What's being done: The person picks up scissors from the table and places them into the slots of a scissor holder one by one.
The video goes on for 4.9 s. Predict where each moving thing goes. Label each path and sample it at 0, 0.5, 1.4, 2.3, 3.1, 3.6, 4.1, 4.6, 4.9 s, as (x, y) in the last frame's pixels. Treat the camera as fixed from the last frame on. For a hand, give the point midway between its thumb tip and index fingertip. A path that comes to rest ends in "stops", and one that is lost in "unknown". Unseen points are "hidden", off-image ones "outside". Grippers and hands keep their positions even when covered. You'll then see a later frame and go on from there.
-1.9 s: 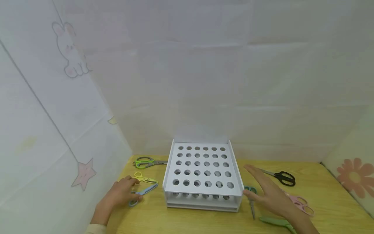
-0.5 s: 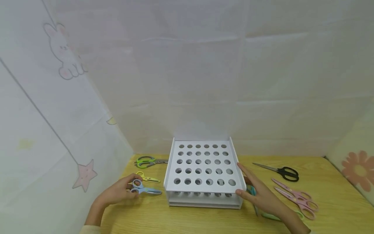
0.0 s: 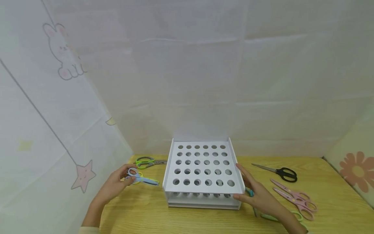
small light blue scissors: (141, 179) (138, 170) (149, 146) (171, 147) (180, 152) stops
left hand: (140, 174) (136, 163) (147, 143) (173, 142) (184, 149) (184, 151) (181, 147) (167, 148) (158, 151)

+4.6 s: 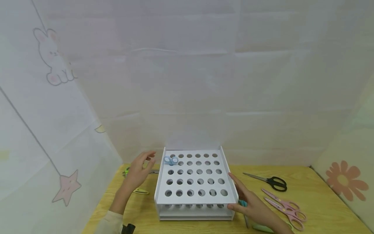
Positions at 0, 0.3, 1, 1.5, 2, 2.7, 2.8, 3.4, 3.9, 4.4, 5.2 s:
green and grey kitchen scissors: (150, 172) (150, 172) (150, 172) (144, 171) (144, 171) (144, 171) (144, 172) (144, 170) (144, 171) (144, 167) (146, 162)
left hand: (158, 157) (148, 160) (138, 168) (139, 172) (139, 173) (138, 173) (138, 174) (137, 174) (138, 175) (137, 163) (137, 155)

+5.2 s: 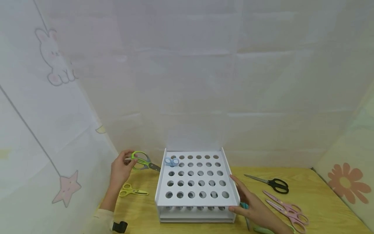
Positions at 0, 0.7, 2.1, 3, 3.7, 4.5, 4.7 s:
green and grey kitchen scissors: (146, 162) (145, 163) (141, 155) (159, 162) (167, 163) (172, 166) (171, 166)
left hand: (138, 156) (138, 152) (135, 147) (150, 151) (166, 152) (177, 158) (177, 158)

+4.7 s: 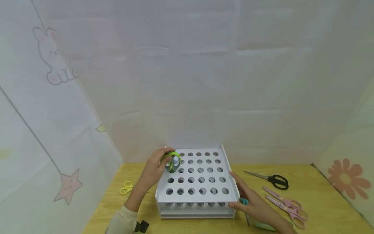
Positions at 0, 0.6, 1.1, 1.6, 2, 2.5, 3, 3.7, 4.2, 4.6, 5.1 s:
small yellow scissors: (130, 189) (130, 189) (130, 189) (130, 189) (130, 189) (131, 190) (131, 188) (133, 183) (133, 185) (130, 180) (127, 167)
left hand: (177, 156) (172, 152) (158, 152) (141, 170) (129, 187) (128, 195) (126, 192) (128, 181) (131, 178) (131, 173) (125, 163)

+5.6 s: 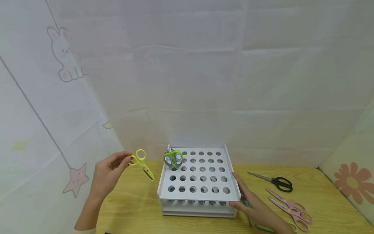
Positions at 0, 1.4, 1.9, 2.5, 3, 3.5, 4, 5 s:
small yellow scissors: (143, 164) (168, 165) (169, 171) (172, 175) stops
left hand: (133, 158) (164, 158) (166, 167) (171, 173) (173, 176) (163, 160) (165, 158) (168, 163)

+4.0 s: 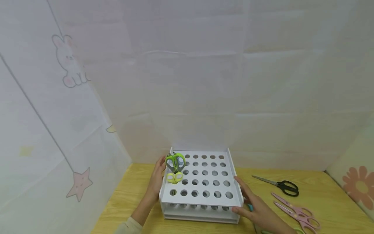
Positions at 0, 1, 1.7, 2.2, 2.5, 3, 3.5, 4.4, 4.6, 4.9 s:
black-handled scissors: (279, 185) (279, 185) (279, 185) (279, 185) (280, 185) (278, 186) (280, 186) (283, 178) (283, 177) (285, 169)
right hand: (238, 192) (238, 193) (261, 183) (291, 177) (297, 181) (296, 186) (297, 185) (293, 173) (294, 171) (296, 164)

